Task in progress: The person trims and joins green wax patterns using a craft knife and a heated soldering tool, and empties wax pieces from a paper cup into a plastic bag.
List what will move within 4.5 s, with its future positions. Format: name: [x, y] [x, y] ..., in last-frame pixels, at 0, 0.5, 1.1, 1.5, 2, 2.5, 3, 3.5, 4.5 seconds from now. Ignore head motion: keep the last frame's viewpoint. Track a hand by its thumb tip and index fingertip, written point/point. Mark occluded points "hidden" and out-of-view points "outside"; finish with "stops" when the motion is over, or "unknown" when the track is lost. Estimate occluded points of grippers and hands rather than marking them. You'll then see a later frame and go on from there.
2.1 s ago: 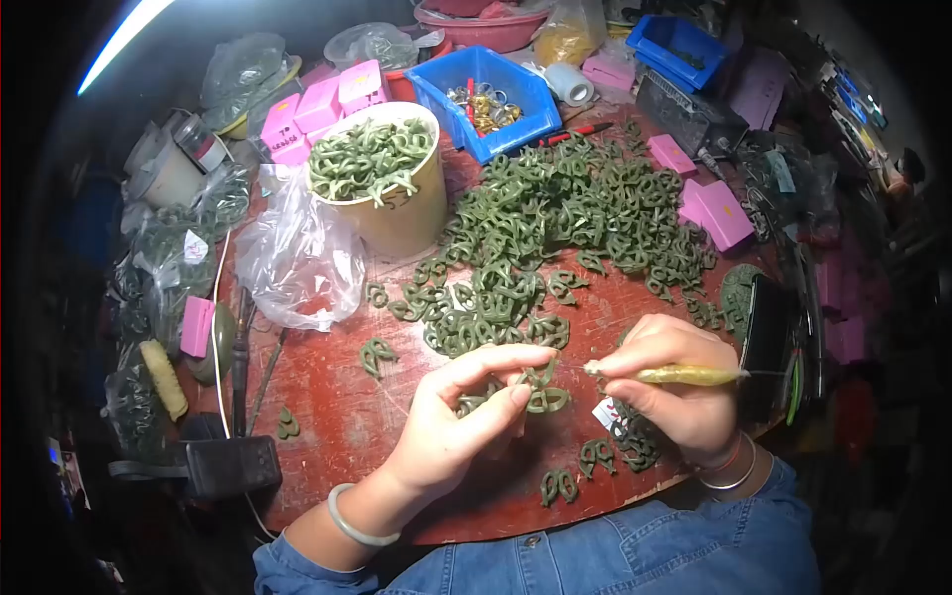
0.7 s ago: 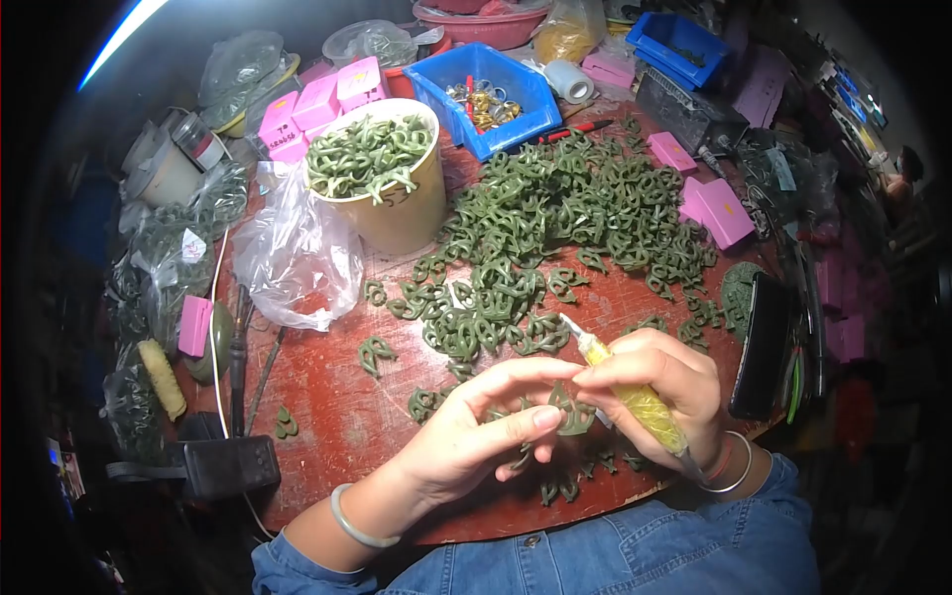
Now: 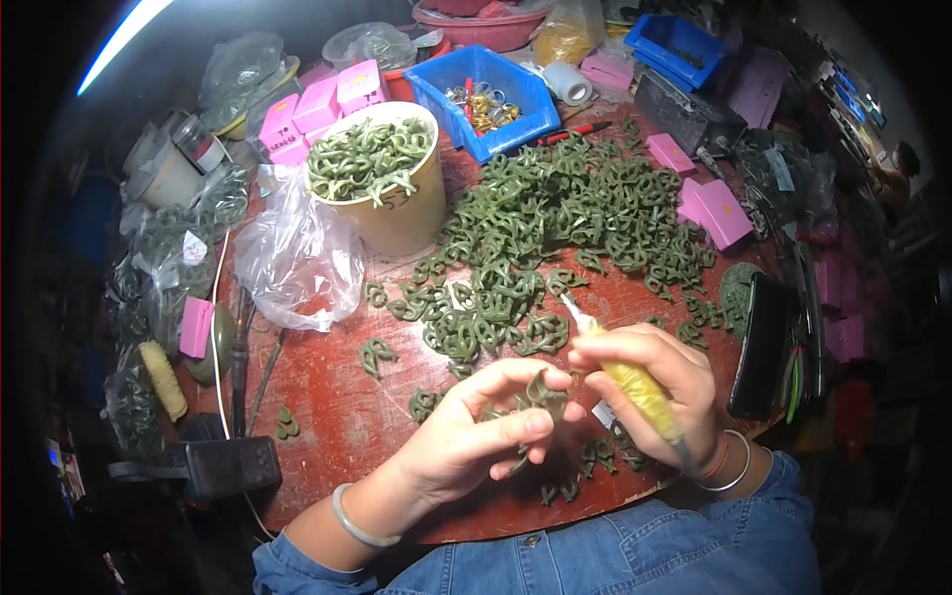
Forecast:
yellow-handled craft knife: [637, 387] [654, 432] [649, 437] [649, 436] [666, 390] [670, 394] [676, 399] [677, 383] [629, 412]
handful of green wax patterns: [503, 419] [501, 412] [497, 409] [498, 409] [504, 416] [501, 435] [486, 440] [483, 438] [498, 449]
left hand: [540, 417]/[561, 370] [541, 410]/[554, 363] [547, 399]/[554, 362] [553, 402]/[556, 360] [535, 391]/[548, 355] [532, 392]/[549, 349] [514, 394]/[558, 354] [512, 389]/[562, 351] [534, 402]/[568, 370]
right hand: [593, 373]/[586, 343] [584, 426]/[578, 380] [576, 417]/[571, 385] [579, 415]/[574, 386] [601, 382]/[605, 347] [600, 391]/[599, 368] [597, 402]/[598, 376] [604, 393]/[603, 364] [581, 405]/[580, 381]

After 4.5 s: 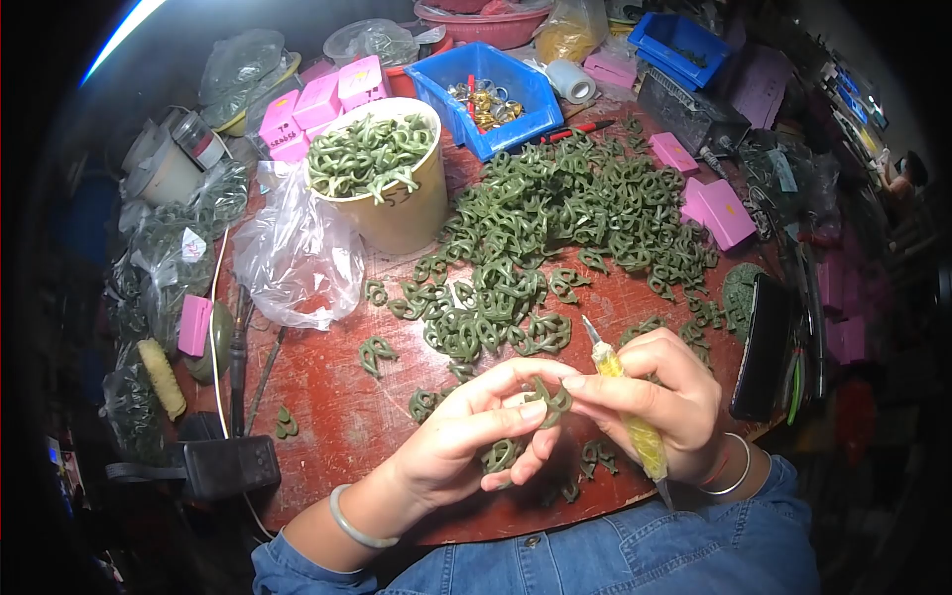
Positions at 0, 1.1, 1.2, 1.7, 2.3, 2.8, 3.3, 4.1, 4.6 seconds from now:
yellow-handled craft knife: [632, 414] [629, 413] [634, 416] [645, 421] [651, 401] [591, 418] [585, 416] [580, 431] [597, 427]
handful of green wax patterns: [500, 451] [510, 432] [510, 431] [510, 425] [502, 418] stops
green wax ring pattern: [549, 402] [546, 407] [553, 405] [560, 421] [555, 409] hidden hidden hidden hidden
green wax ring pattern: [553, 330] [553, 330] [553, 330] [553, 330] [553, 330] [553, 330] [551, 352] [547, 385] [565, 409]
left hand: [536, 403]/[571, 370] [564, 426]/[571, 404] [563, 418]/[574, 397] [565, 434]/[571, 416] [545, 399]/[548, 385] [524, 387]/[532, 388] [535, 386]/[533, 389] [533, 385]/[533, 382] [535, 381]/[534, 376]
right hand: [583, 406]/[583, 382] [582, 402]/[588, 384] [580, 400]/[586, 383] [580, 426]/[595, 403] [585, 403]/[597, 381] [572, 413]/[554, 376] [572, 414]/[552, 373] [585, 415]/[565, 395] [595, 403]/[578, 385]

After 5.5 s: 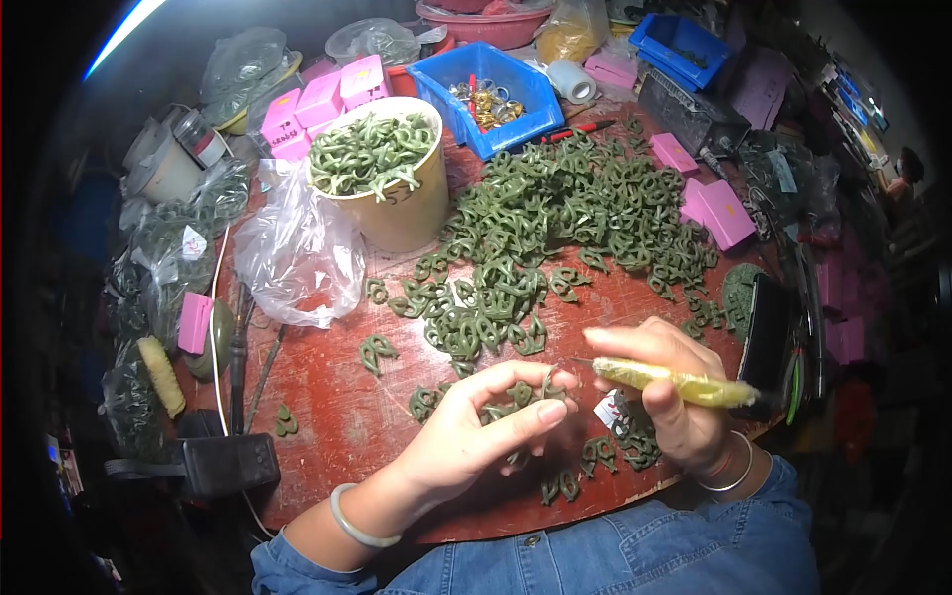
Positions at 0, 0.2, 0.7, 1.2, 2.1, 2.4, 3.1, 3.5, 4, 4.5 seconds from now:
yellow-handled craft knife: [677, 384] [655, 418] [672, 412] [658, 421] [668, 394] [655, 403] [662, 400] [660, 407] [665, 408] [657, 405]
handful of green wax patterns: [506, 409] [503, 413] [503, 413] [504, 414] [500, 446] [510, 452] [513, 448] [512, 452] [510, 449] [506, 421]
green wax ring pattern: [555, 393] [544, 383] [545, 386] [546, 384] [548, 406] [561, 409] [560, 407] [563, 416] [564, 414] [561, 405]
left hand: [561, 405]/[569, 381] [551, 400]/[560, 359] [552, 405]/[561, 360] [552, 403]/[564, 361] [526, 390]/[562, 377] [550, 399]/[571, 372] [535, 377]/[568, 380] [541, 388]/[568, 395] [535, 382]/[567, 397] [568, 427]/[564, 368]
right hand: [607, 393]/[607, 327] [584, 412]/[585, 373] [599, 389]/[597, 360] [588, 404]/[585, 380] [597, 380]/[596, 358] [588, 393]/[588, 384] [596, 395]/[593, 390] stops

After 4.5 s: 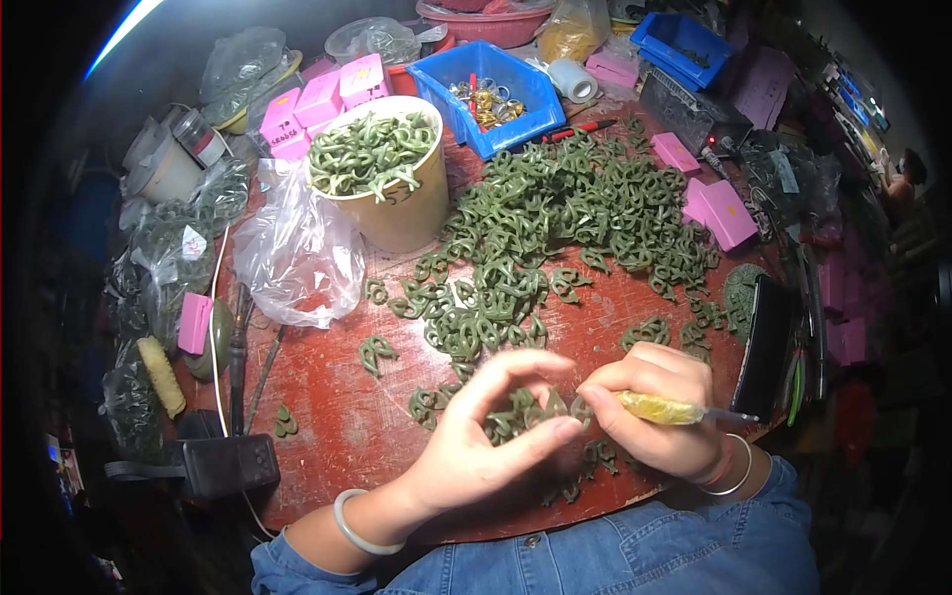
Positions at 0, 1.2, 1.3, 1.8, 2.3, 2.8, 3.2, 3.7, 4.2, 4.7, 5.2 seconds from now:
yellow-handled craft knife: [657, 408] [672, 389] [677, 401] [649, 452] [632, 445] [649, 418] [647, 394] [587, 422] [583, 418] [589, 412] [630, 397]
handful of green wax patterns: [506, 422] [489, 443] [492, 441] [496, 432] [494, 429] [502, 416] [499, 426] [492, 419] [480, 393] [503, 412] [498, 407]
green wax ring pattern: [561, 408] [535, 395] [536, 394] [536, 384] [531, 379] [543, 382] [532, 371] hidden hidden hidden hidden
green wax ring pattern: hidden hidden hidden hidden hidden hidden hidden hidden [521, 356] [563, 412] [551, 386]
left hand: [568, 429]/[565, 369] [509, 375]/[555, 359] [513, 378]/[555, 359] [513, 371]/[545, 344] [504, 367]/[534, 338] [536, 393]/[543, 354] [510, 374]/[524, 347] [477, 358]/[499, 372] [519, 383]/[503, 339] [550, 416]/[542, 378] [552, 408]/[556, 379]
right hand: [594, 393]/[595, 390] [605, 391]/[605, 365] [606, 399]/[608, 374] [588, 450]/[585, 416] [580, 431]/[583, 399] [599, 397]/[600, 366] [599, 375]/[595, 335] [571, 416]/[548, 382] [563, 407]/[542, 379] [577, 402]/[567, 381] [587, 380]/[594, 348]

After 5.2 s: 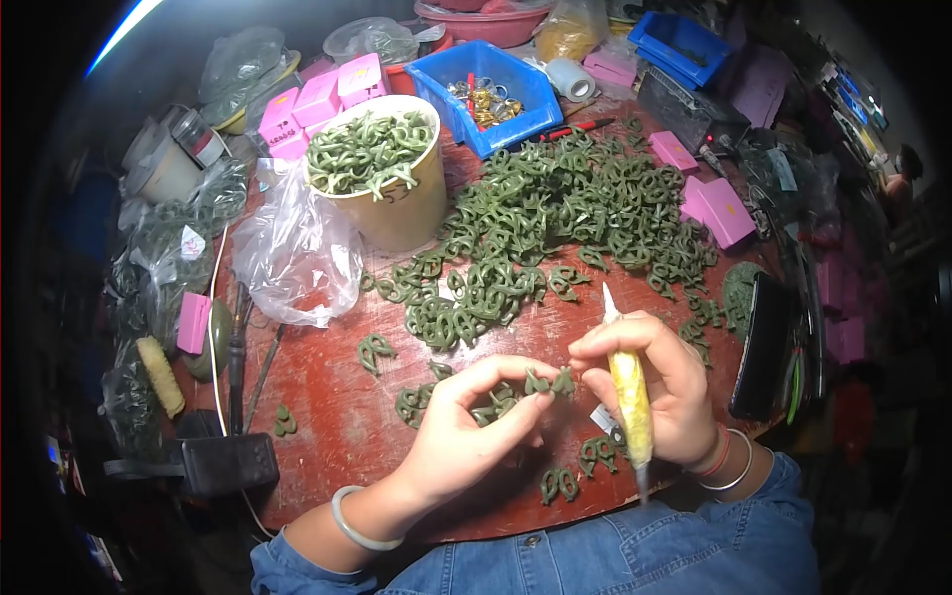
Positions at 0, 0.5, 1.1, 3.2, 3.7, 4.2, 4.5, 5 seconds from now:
yellow-handled craft knife: [628, 394] [664, 390] [665, 400] [664, 414] [679, 381] [665, 394] [663, 402] [658, 414]
left hand: [550, 406]/[553, 377] [529, 394]/[534, 372] [524, 394]/[529, 368] [520, 396]/[529, 370] [523, 399]/[535, 376] [524, 398]/[533, 375] [528, 399]/[537, 377] [534, 404]/[541, 384]
right hand: [584, 377]/[591, 344] [596, 372]/[611, 342] [594, 395]/[596, 363] [593, 398]/[596, 377] [617, 395]/[616, 364] [595, 397]/[603, 366] [587, 407]/[593, 375] [584, 414]/[587, 385]

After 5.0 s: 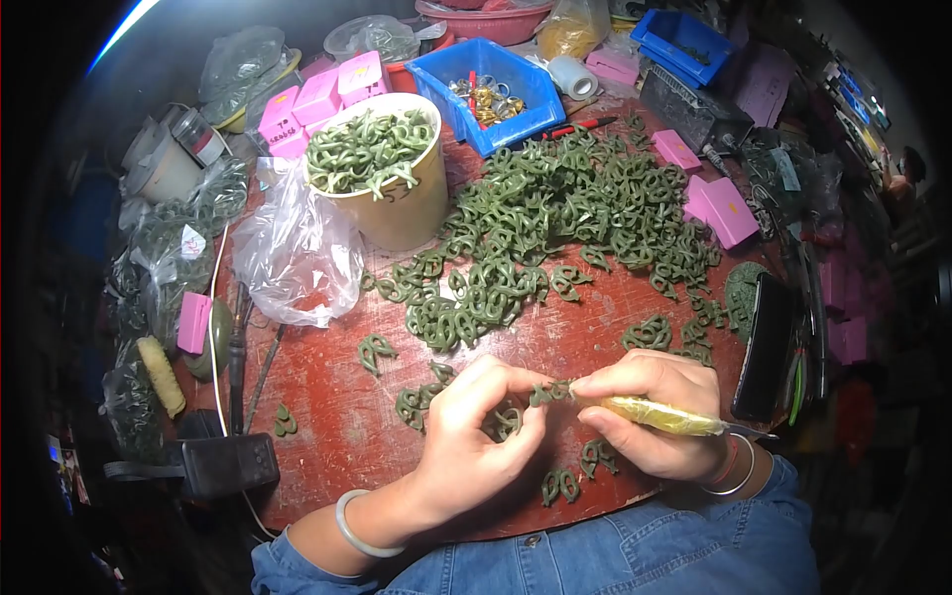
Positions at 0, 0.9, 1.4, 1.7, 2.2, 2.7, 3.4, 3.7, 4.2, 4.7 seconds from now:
yellow-handled craft knife: [660, 416] [640, 433] [635, 440] [632, 441] [632, 441] [638, 431] [680, 412] [674, 389] [675, 396] [659, 415]
handful of green wax patterns: [501, 421] [501, 414] [497, 410] [497, 410] [496, 409] [498, 412] [505, 423] [517, 436] [511, 423] [505, 418]
green wax ring pattern: [550, 393] [546, 391] [547, 386] [547, 385] [547, 384] [543, 390] [557, 400] [574, 422] [565, 404] [555, 398]
right hand: [587, 416]/[589, 387] [577, 418]/[572, 396] [574, 424]/[566, 399] [573, 426]/[565, 399] [572, 427]/[564, 400] [570, 421]/[570, 393] [611, 441]/[585, 400] [607, 399]/[592, 371] [610, 412]/[596, 379] [582, 426]/[578, 401]

